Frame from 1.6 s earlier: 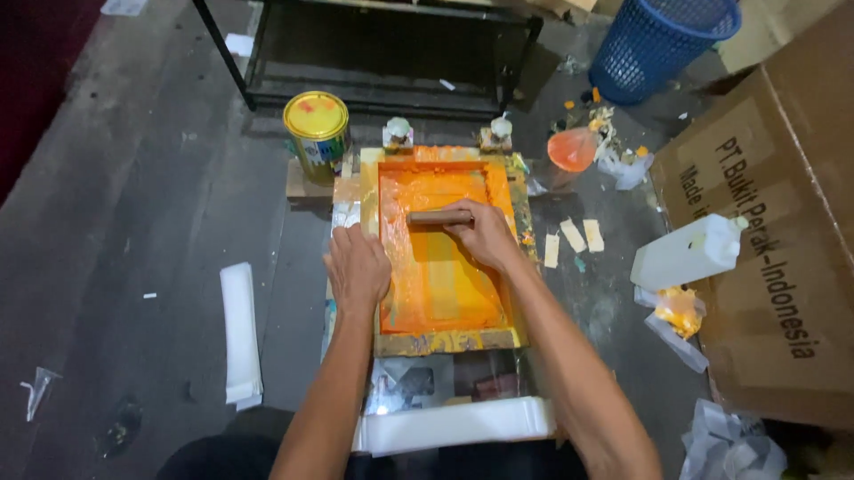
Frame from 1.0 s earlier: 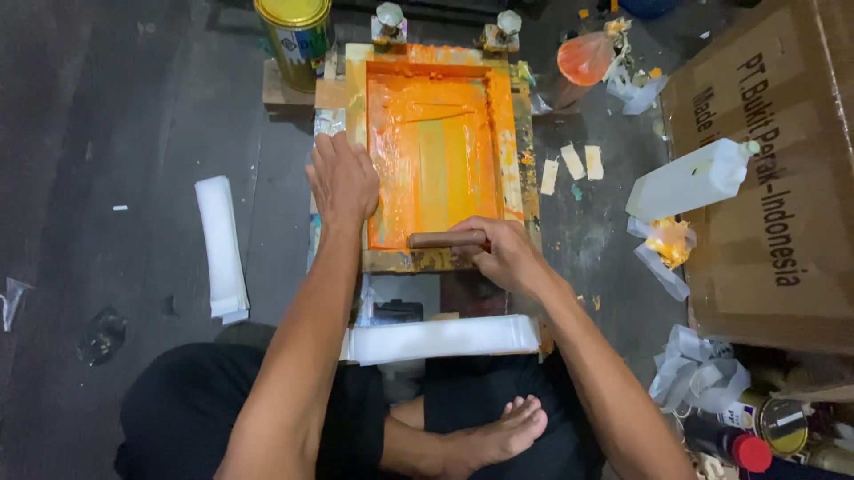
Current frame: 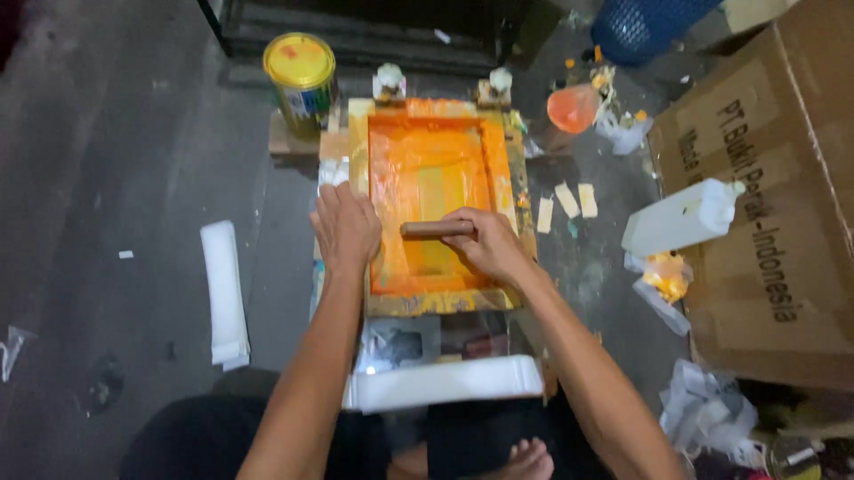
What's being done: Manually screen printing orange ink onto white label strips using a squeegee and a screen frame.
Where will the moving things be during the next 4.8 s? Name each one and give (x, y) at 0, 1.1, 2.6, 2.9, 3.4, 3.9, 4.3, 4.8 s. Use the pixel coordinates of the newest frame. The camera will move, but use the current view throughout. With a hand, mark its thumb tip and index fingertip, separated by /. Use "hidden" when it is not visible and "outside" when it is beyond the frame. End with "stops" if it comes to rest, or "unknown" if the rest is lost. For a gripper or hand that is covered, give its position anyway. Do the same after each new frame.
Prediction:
wooden squeegee: (438, 229) (438, 180) (434, 189) (444, 266) (449, 275) (436, 179) (443, 268) (497, 234)
right hand: (450, 240)/(443, 226) (445, 191)/(439, 176) (446, 201)/(437, 186) (464, 272)/(449, 260) (470, 283)/(451, 268) (442, 192)/(436, 177) (466, 273)/(449, 260) (488, 252)/(516, 252)

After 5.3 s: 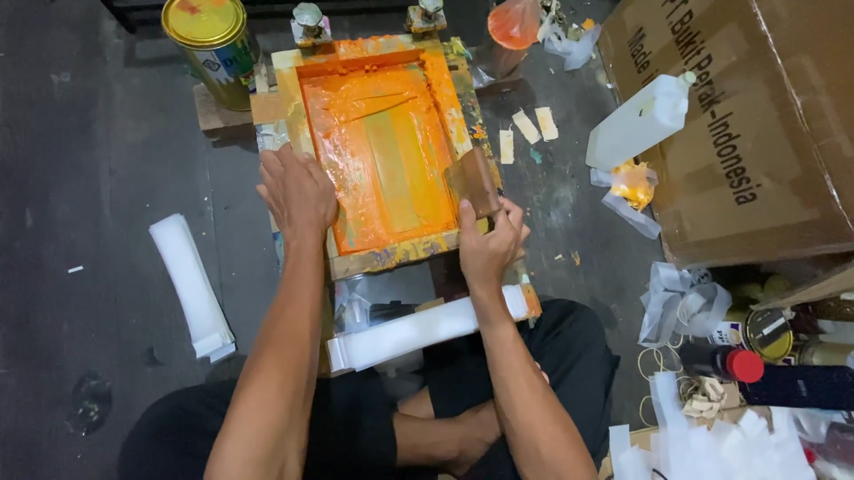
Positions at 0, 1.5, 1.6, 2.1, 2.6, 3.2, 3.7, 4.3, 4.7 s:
wooden squeegee: (474, 184) (387, 193) (393, 226) (461, 174) (465, 184) (471, 188) (481, 121) stops
wooden screen frame with orange ink: (380, 152) (380, 152) (380, 152) (380, 152) (380, 152) (380, 152) (380, 152) (387, 140) (381, 115)
white label strip: hidden hidden hidden hidden hidden hidden hidden (408, 251) (395, 225)
left hand: (303, 154)/(295, 149) (313, 163)/(302, 156) (310, 160)/(302, 154) (306, 153)/(300, 148) (305, 154)/(300, 149) (302, 154)/(297, 150) (335, 242)/(312, 224) (348, 252)/(293, 200) (315, 199)/(266, 157)
right hand: (464, 203)/(479, 209) (429, 193)/(417, 190) (436, 226)/(423, 219) (468, 194)/(488, 157) (470, 206)/(492, 172) (476, 217)/(509, 187) (455, 279)/(459, 259) (429, 291)/(424, 280) (404, 278)/(403, 249)

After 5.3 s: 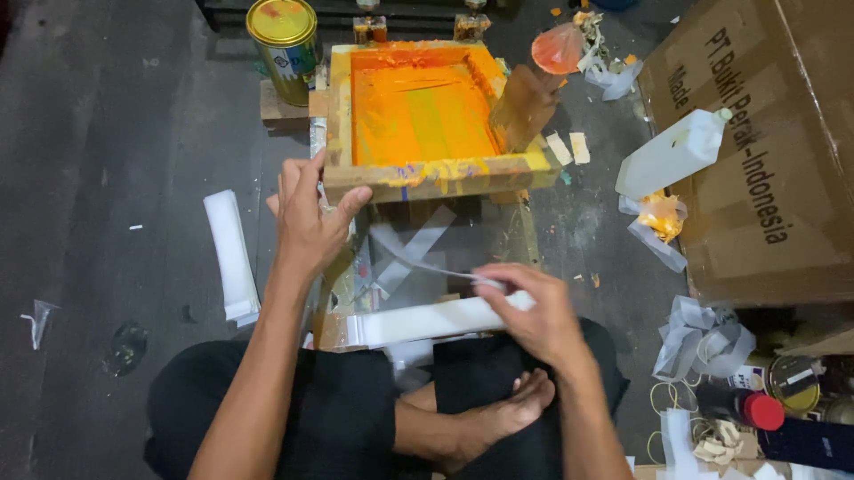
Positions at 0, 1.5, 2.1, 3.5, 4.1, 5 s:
wooden screen frame with orange ink: (427, 117) (426, 156) stops
white label strip: (424, 264) (229, 202) (253, 241) hidden hidden hidden
left hand: (370, 188)/(330, 147) (224, 187)/(230, 200) (248, 229)/(242, 231) (412, 318)/(410, 294) (409, 311)/(407, 308) (399, 293)/(398, 283)
right hand: (479, 291)/(476, 278) (268, 268)/(284, 248) (270, 282)/(278, 281) (529, 282)/(525, 265) (510, 302)/(525, 279) (548, 319)/(545, 301)

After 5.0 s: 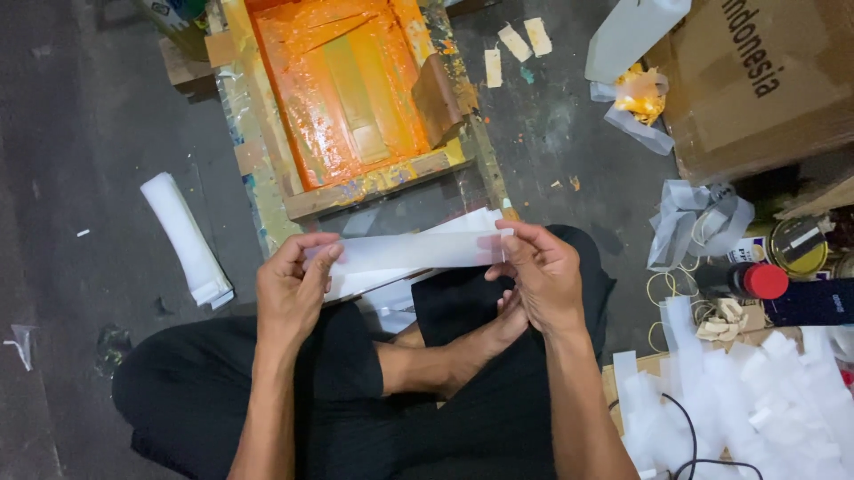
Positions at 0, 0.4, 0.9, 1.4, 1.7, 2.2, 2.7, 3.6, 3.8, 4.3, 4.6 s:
wooden screen frame with orange ink: (342, 88) (342, 88) (342, 88) (342, 88) (342, 88) (342, 88) (342, 88) (328, 9) (318, 0) outside outside
white label strip: (411, 251) (435, 257) (450, 260) (461, 272) (476, 278) (479, 268) (469, 245) (388, 156) (364, 153) (359, 129) (357, 128)
left hand: (339, 246)/(338, 235) (338, 244)/(347, 227) (370, 286)/(377, 250) (400, 303)/(396, 261) (487, 326)/(479, 248) (473, 298)/(472, 255) (414, 287)/(405, 226) (225, 99)/(204, 76) (207, 71)/(192, 59) (207, 65)/(186, 53) (205, 68)/(185, 56)
right hand: (508, 239)/(505, 221) (531, 242)/(523, 237) (554, 272)/(548, 242) (542, 272)/(536, 246) (518, 282)/(511, 255) (525, 270)/(525, 243) (574, 244)/(576, 223) (432, 238)/(447, 190) (420, 219)/(405, 196) (394, 199)/(387, 172) (388, 199)/(385, 173)

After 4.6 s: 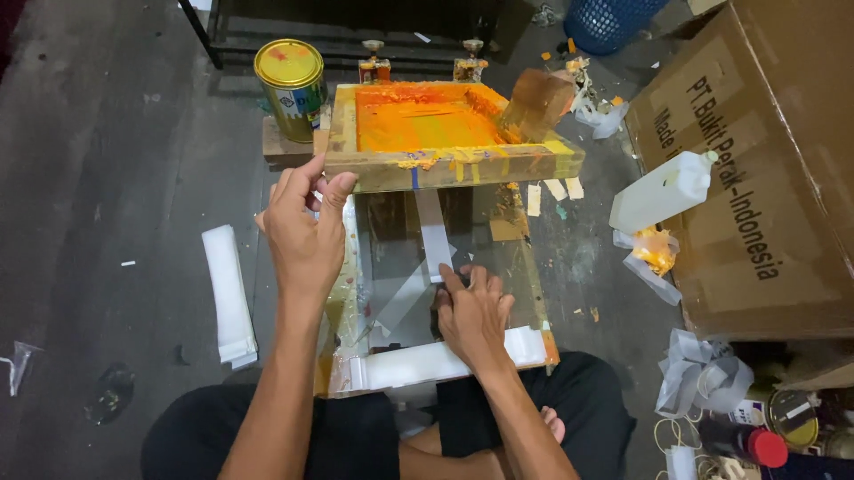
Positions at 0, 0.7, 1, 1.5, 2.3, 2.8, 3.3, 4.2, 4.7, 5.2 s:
wooden squeegee: (536, 104) (536, 104) (536, 104) (536, 104) (536, 104) (536, 104) (499, 200) (445, 253) (446, 202) (429, 165)
wooden screen frame with orange ink: (438, 128) (438, 127) (437, 126) (437, 126) (431, 164) (427, 179) stops
white label strip: (432, 229) (431, 226) (430, 227) (430, 226) (436, 263) hidden hidden hidden hidden hidden
left hand: (351, 172)/(330, 156) (346, 170)/(325, 151) (344, 170)/(325, 151) (347, 170)/(325, 151) (361, 257)/(336, 229) (374, 290)/(353, 263) (368, 163)/(354, 172) (354, 167)/(351, 174) stops
right hand: (441, 294)/(439, 269) (439, 297)/(439, 273) (437, 297)/(438, 275) (437, 299)/(437, 273) (481, 322)/(481, 294) (494, 302)/(494, 275) (486, 221)/(501, 230) (472, 274)/(446, 254) (457, 220)/(446, 200) (439, 184)/(432, 169)

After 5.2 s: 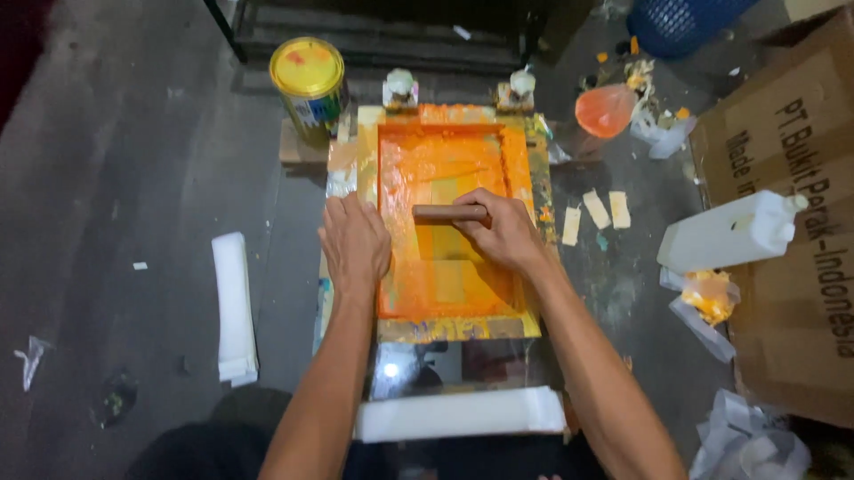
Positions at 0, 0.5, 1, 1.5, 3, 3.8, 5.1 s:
wooden squeegee: (450, 213) (450, 315) (457, 185) (448, 289) (454, 316) (447, 181) (446, 187)
right hand: (461, 224)/(455, 207) (476, 317)/(459, 302) (459, 201)/(463, 182) (473, 291)/(460, 275) (482, 317)/(463, 300) (456, 192)/(451, 176) (456, 196)/(452, 177)

